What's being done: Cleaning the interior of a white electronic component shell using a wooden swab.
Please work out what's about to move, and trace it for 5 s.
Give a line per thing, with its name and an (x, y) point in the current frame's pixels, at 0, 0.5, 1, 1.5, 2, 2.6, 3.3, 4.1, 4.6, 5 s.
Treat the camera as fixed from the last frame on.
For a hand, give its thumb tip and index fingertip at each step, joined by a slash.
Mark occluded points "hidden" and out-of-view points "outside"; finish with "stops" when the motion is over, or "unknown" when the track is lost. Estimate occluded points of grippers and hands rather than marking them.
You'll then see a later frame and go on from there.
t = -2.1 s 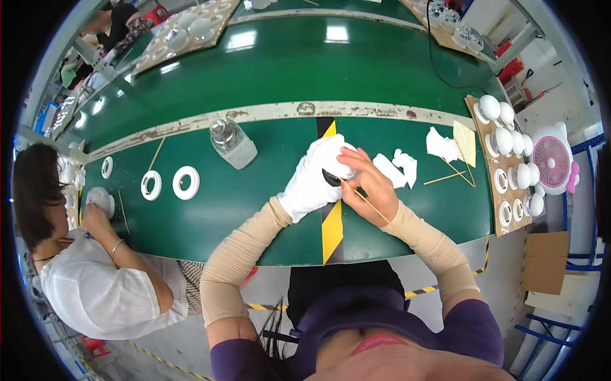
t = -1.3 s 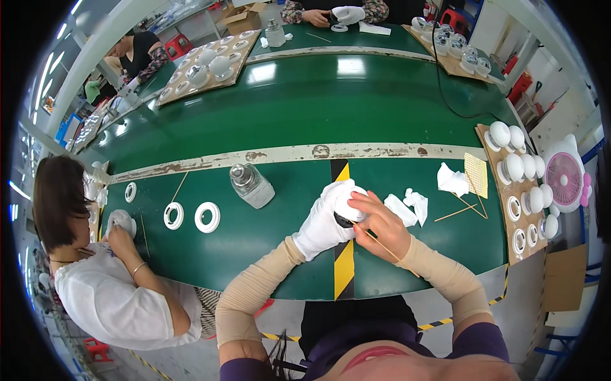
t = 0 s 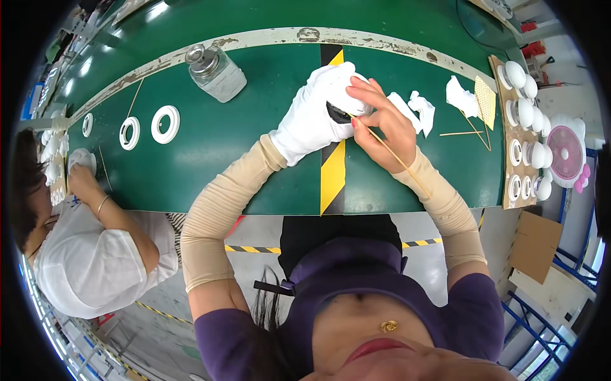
thin wooden swab stick: (388, 150) (391, 144) (385, 141) (379, 142) (372, 136) (385, 144) (383, 141) (389, 145) (380, 144) (388, 146)
right hand: (355, 120)/(365, 122) (358, 115)/(367, 119) (357, 117)/(362, 120) (353, 115)/(363, 120) (344, 114)/(353, 115) (356, 116)/(365, 119) (354, 118)/(362, 121) (358, 116)/(366, 121) (344, 115)/(354, 119) (355, 117)/(363, 121)

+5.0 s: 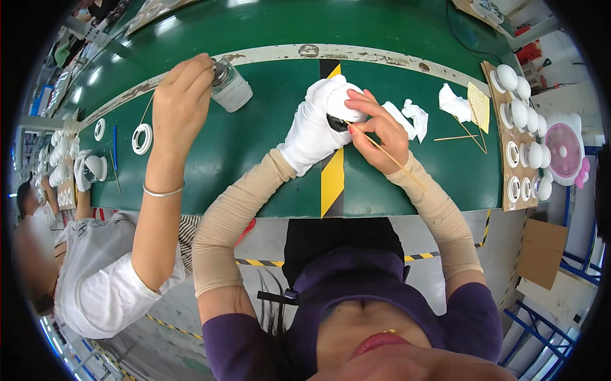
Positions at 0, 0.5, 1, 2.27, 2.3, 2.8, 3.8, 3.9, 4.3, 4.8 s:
thin wooden swab stick: (384, 152) (377, 148) (380, 153) (380, 155) (381, 155) (393, 159) (391, 142) (386, 144) (387, 151) (381, 151)
left hand: (355, 128)/(339, 78) (353, 125)/(338, 80) (354, 129)/(339, 79) (353, 127)/(337, 78) (353, 127)/(337, 78) (358, 133)/(337, 75) (359, 132)/(351, 87) stops
right hand: (353, 127)/(360, 130) (343, 125)/(351, 128) (348, 127)/(357, 131) (345, 126)/(355, 129) (344, 126)/(354, 129) (353, 131)/(361, 127) (354, 129)/(358, 119) (350, 129)/(352, 119) (351, 131)/(356, 125) (347, 127)/(352, 121)

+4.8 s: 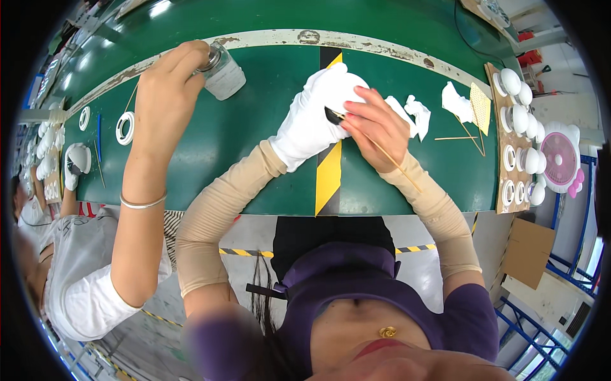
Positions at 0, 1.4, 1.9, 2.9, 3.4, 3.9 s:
thin wooden swab stick: (382, 150) (384, 150) (389, 154) (410, 152) (417, 108) (393, 148)
left hand: (353, 124)/(354, 80) (354, 126)/(345, 69) (356, 126)/(347, 77) (358, 127)/(336, 66) stops
right hand: (347, 122)/(353, 116) (349, 124)/(357, 120) (351, 127)/(359, 123) (368, 124)/(367, 118) (400, 91)/(400, 77) (353, 132)/(352, 122)

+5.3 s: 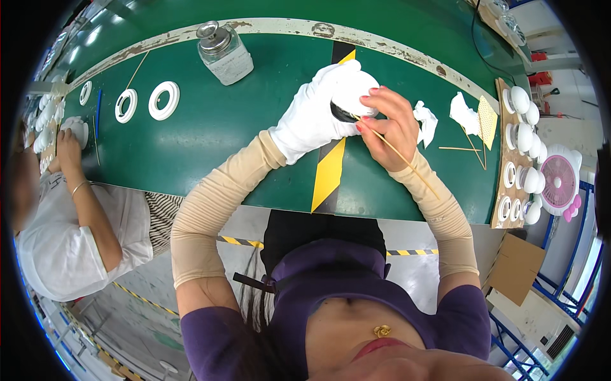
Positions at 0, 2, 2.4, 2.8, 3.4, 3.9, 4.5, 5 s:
white dome-shaped component shell: (354, 96) (353, 95) (350, 95) (353, 92) (352, 96) (335, 87) (338, 86) (335, 93)
thin wooden swab stick: (398, 153) (393, 153) (369, 143) (398, 153) (392, 151) (375, 145) (354, 139) (564, 204)
left hand: (362, 125)/(356, 65) (360, 120)/(350, 66) (356, 121)/(349, 64) (364, 128)/(350, 58) (357, 126)/(366, 80) (350, 119)/(350, 73) (338, 112)/(335, 58) (339, 119)/(335, 56)
right hand: (356, 121)/(370, 124) (352, 120)/(365, 120) (344, 119)/(351, 115) (370, 127)/(370, 122) (363, 121)/(372, 121) (339, 121)/(346, 116) (333, 116)/(342, 116) (572, 196)/(572, 197)

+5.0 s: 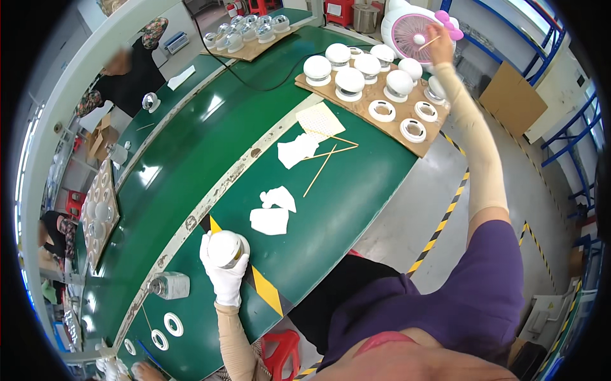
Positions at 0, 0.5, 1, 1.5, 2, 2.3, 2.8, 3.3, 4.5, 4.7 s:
white dome-shaped component shell: (226, 250) (224, 261) (224, 252) (225, 251) (220, 261) (222, 257) (219, 256) (220, 257) (227, 245) (227, 246)
thin wooden swab stick: (431, 42) hidden hidden hidden hidden hidden hidden hidden (261, 244) (261, 248)
pink and white cat-shaped desk fan: (419, 39) (416, 41) (403, 40) (387, 40) (401, 34) (410, 39) stops
left hand: (246, 257)/(204, 236) (245, 268)/(198, 250) (248, 255)/(206, 239) (248, 254)/(205, 240) (239, 262)/(199, 248) (242, 263)/(197, 245) (240, 262)/(195, 245) (241, 260)/(196, 243) (249, 249)/(225, 228) (248, 251)/(223, 230)
right hand: (422, 28)/(426, 27) (446, 21)/(463, 26) (155, 141)/(161, 124) (152, 136)/(159, 121) (418, 17)/(432, 18) (437, 22)/(451, 22) (432, 21)/(447, 21) (433, 40)/(415, 47) (242, 251)/(237, 250) (241, 253)/(241, 250)

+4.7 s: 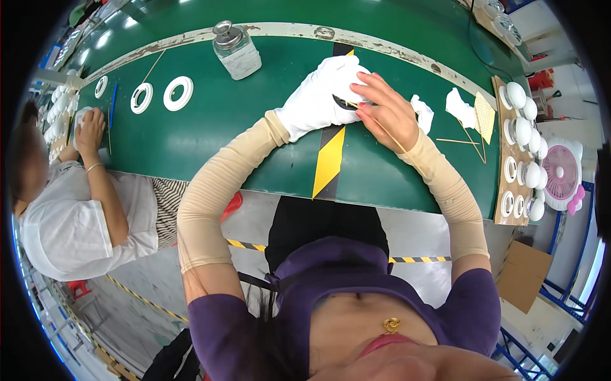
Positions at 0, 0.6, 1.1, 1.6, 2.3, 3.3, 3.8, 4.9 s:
left hand: (358, 114)/(365, 75) (355, 111)/(360, 65) (358, 114)/(355, 60) (357, 112)/(359, 63) (356, 113)/(357, 65) (356, 113)/(355, 62) (355, 111)/(353, 62) (348, 107)/(339, 93)
right hand: (358, 109)/(369, 109) (351, 107)/(360, 109) (358, 111)/(367, 112) (349, 106)/(357, 107) (349, 107)/(354, 108) (357, 109)/(366, 113) (350, 107)/(357, 112) (361, 90)/(357, 75)

